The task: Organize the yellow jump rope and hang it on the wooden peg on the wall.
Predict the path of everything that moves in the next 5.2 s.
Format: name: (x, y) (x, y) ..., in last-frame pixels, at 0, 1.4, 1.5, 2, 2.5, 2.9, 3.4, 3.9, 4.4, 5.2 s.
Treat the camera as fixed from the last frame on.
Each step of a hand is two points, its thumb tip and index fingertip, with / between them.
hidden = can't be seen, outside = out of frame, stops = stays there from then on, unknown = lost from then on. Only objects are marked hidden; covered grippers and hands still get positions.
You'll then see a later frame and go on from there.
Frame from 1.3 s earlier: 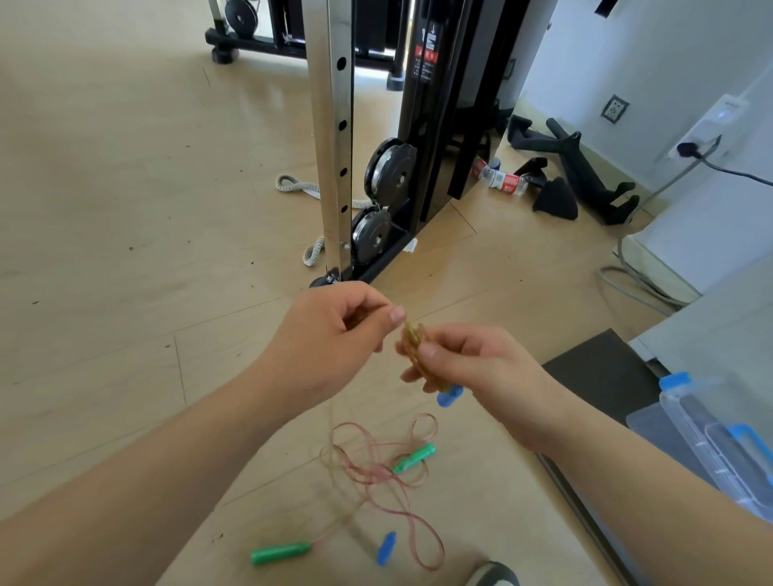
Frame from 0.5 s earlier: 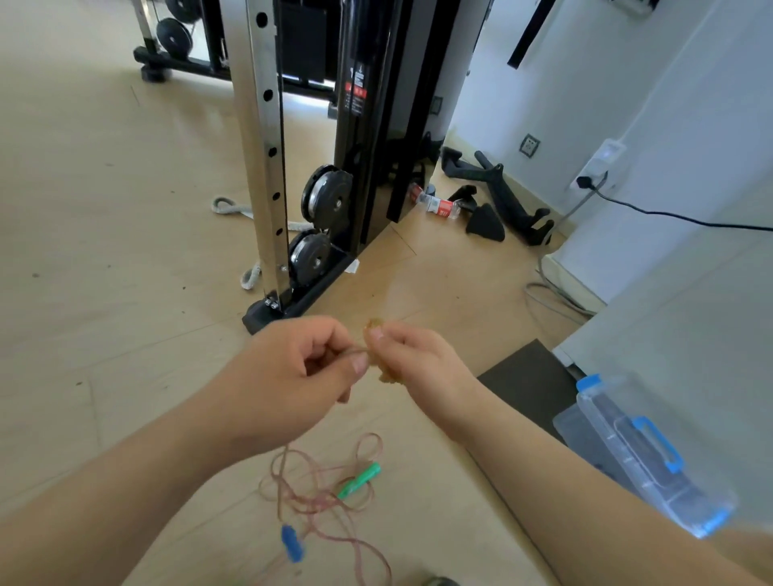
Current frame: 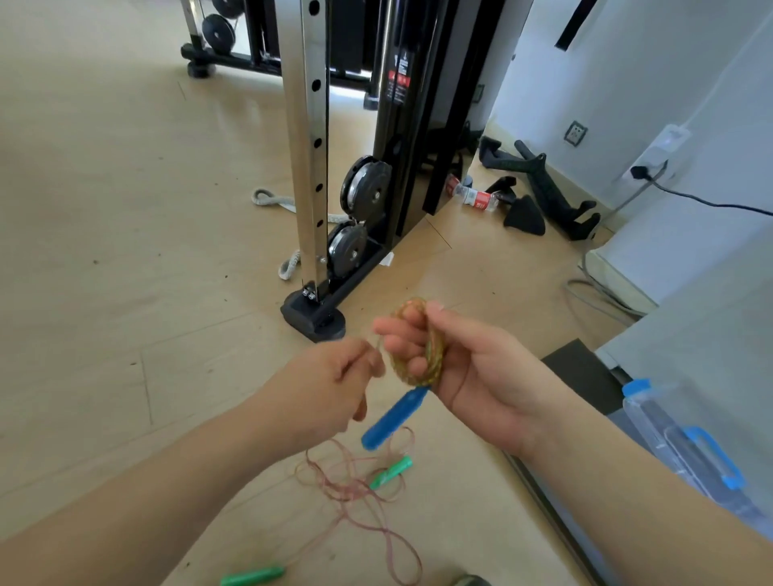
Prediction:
yellow jump rope with blue handles: (425, 353) (417, 351) (422, 351) (404, 365) (400, 368) (390, 368) (415, 365) (408, 374) (426, 364) (404, 374)
left hand: (371, 354)/(382, 378) (388, 383)/(400, 391) (391, 389)/(406, 399) (399, 396)/(420, 366) (382, 366)/(388, 363) (374, 362)/(379, 363) (356, 357)/(367, 358) (344, 385)/(353, 387) (345, 342)/(343, 344) (347, 301)/(355, 304)
right hand: (428, 307)/(405, 318) (415, 327)/(398, 333) (412, 326)/(399, 336) (408, 349)/(402, 365) (408, 359)/(398, 364) (393, 362)/(390, 359) (420, 345)/(422, 358) (412, 351)/(410, 365) (428, 341)/(433, 358) (407, 348)/(413, 368)

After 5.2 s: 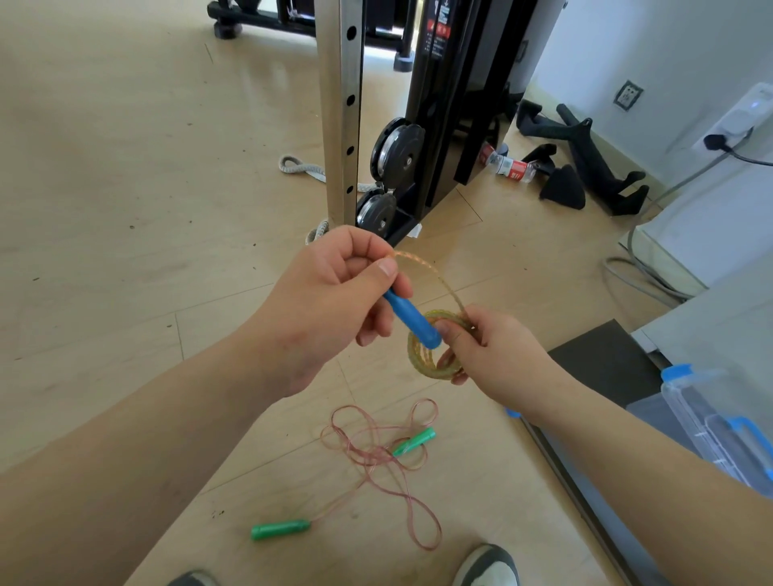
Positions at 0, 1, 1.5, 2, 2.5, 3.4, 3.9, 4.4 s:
yellow jump rope with blue handles: (437, 344) (447, 334) (445, 332) (431, 334) (432, 342) (419, 335) (406, 334) (422, 357)
left hand: (382, 266)/(391, 269) (412, 319)/(421, 320) (419, 317)/(430, 309) (419, 375)/(442, 323) (435, 368)/(438, 360) (404, 326)/(421, 322) (395, 323)/(408, 322) (403, 352)/(412, 350)
right hand: (440, 318)/(445, 339) (457, 308)/(458, 328) (451, 306)/(450, 326) (443, 308)/(438, 336) (438, 321)/(439, 345) (453, 353)/(437, 342) (472, 392)/(459, 386) (469, 316)/(464, 305)

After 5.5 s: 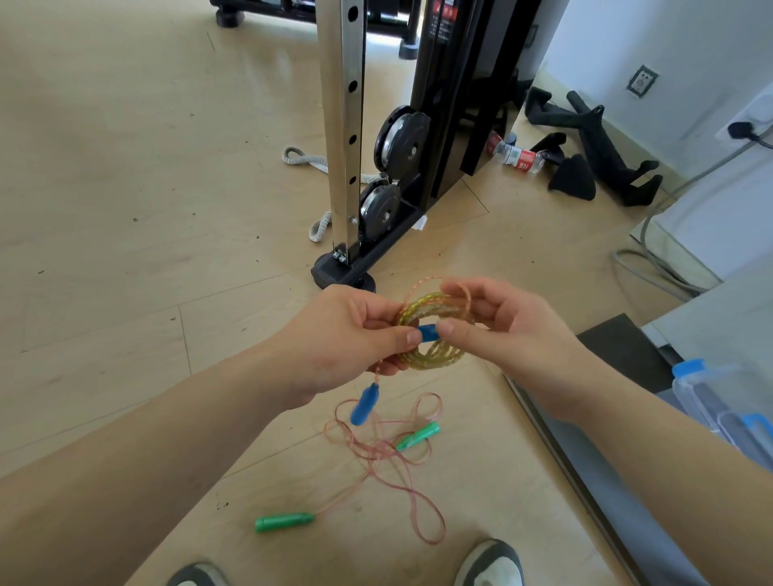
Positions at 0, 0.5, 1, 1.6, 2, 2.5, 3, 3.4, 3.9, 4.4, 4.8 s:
yellow jump rope with blue handles: (431, 331) (428, 324) (425, 330) (447, 298) (708, 17) hidden hidden hidden outside outside outside
left hand: (416, 334)/(430, 330) (411, 319)/(425, 313) (409, 324)/(425, 318) (428, 297)/(441, 298) (635, 64)/(668, 57) unknown
right hand: (440, 333)/(437, 296) (448, 375)/(429, 350) (466, 390)/(444, 354) (442, 290)/(438, 304) (668, 47)/(641, 84) unknown

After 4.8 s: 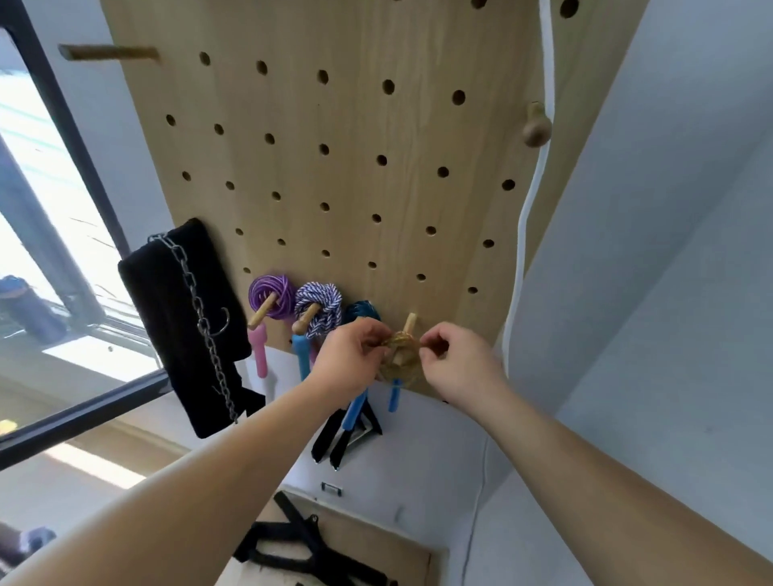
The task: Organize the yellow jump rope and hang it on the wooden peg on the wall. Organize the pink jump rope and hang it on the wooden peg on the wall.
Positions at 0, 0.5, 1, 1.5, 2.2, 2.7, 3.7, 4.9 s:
yellow jump rope with blue handles: (402, 355) (410, 332) (409, 333) (405, 351) hidden hidden hidden hidden
left hand: (384, 350)/(392, 335) (386, 321)/(403, 313) (375, 320)/(391, 308) (306, 441)/(317, 428) outside unknown
right hand: (421, 345)/(417, 343) (431, 338)/(424, 337) (429, 347)/(419, 347) (351, 426)/(346, 438) outside unknown

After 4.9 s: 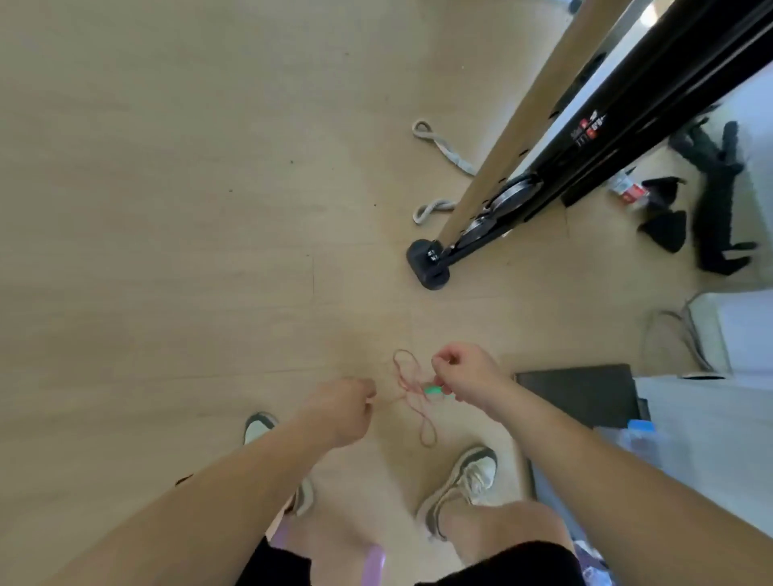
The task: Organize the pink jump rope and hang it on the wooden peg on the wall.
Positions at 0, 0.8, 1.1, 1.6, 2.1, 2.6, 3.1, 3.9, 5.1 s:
pink jump rope with green handles: (413, 389) (412, 381) (409, 387) (430, 397) (417, 414) (465, 406) (432, 384) (447, 405) (439, 379)
left hand: (368, 402)/(371, 396) (371, 406)/(373, 401) (394, 405)/(393, 405) (417, 405)/(416, 390) (437, 409)/(435, 413) (480, 391)/(481, 399) (432, 386)/(422, 388) (480, 397)/(477, 407) (429, 372)/(447, 369)
right hand: (437, 360)/(433, 369) (395, 394)/(390, 398) (409, 390)/(405, 398) (433, 392)/(431, 394) (515, 389)/(514, 402) (494, 383)/(489, 391) (533, 375)/(529, 374) (473, 422)/(463, 402) (505, 390)/(503, 396)

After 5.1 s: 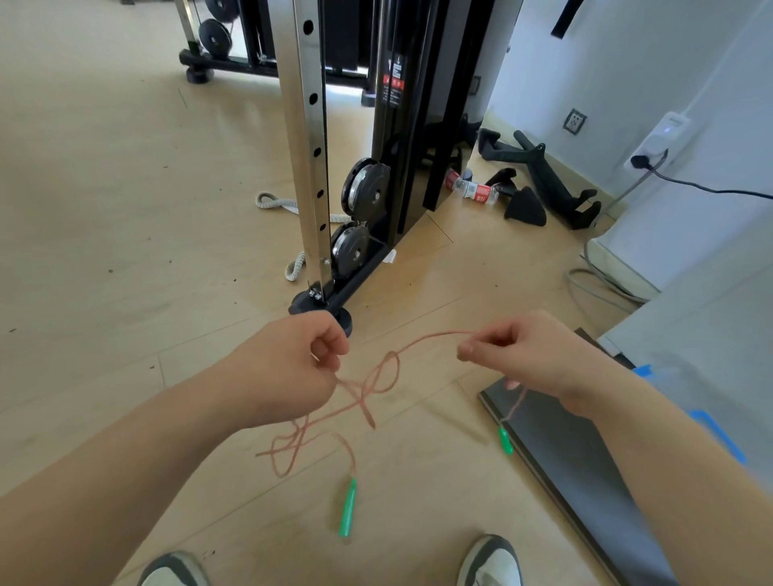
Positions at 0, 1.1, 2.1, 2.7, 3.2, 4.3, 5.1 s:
pink jump rope with green handles: (359, 395) (408, 395) (382, 441) (432, 408) (391, 486) (395, 436) (343, 500)
left hand: (323, 373)/(349, 352) (379, 287)/(388, 302) (366, 274)/(385, 281) (418, 470)/(444, 464) (326, 275)/(340, 273) (410, 482)/(434, 476) (346, 308)/(373, 313)
right hand: (454, 338)/(458, 354) (416, 340)/(407, 359) (396, 402)/(373, 379) (472, 277)/(442, 288) (417, 386)/(414, 422) (441, 276)/(400, 299) (329, 429)/(319, 415)

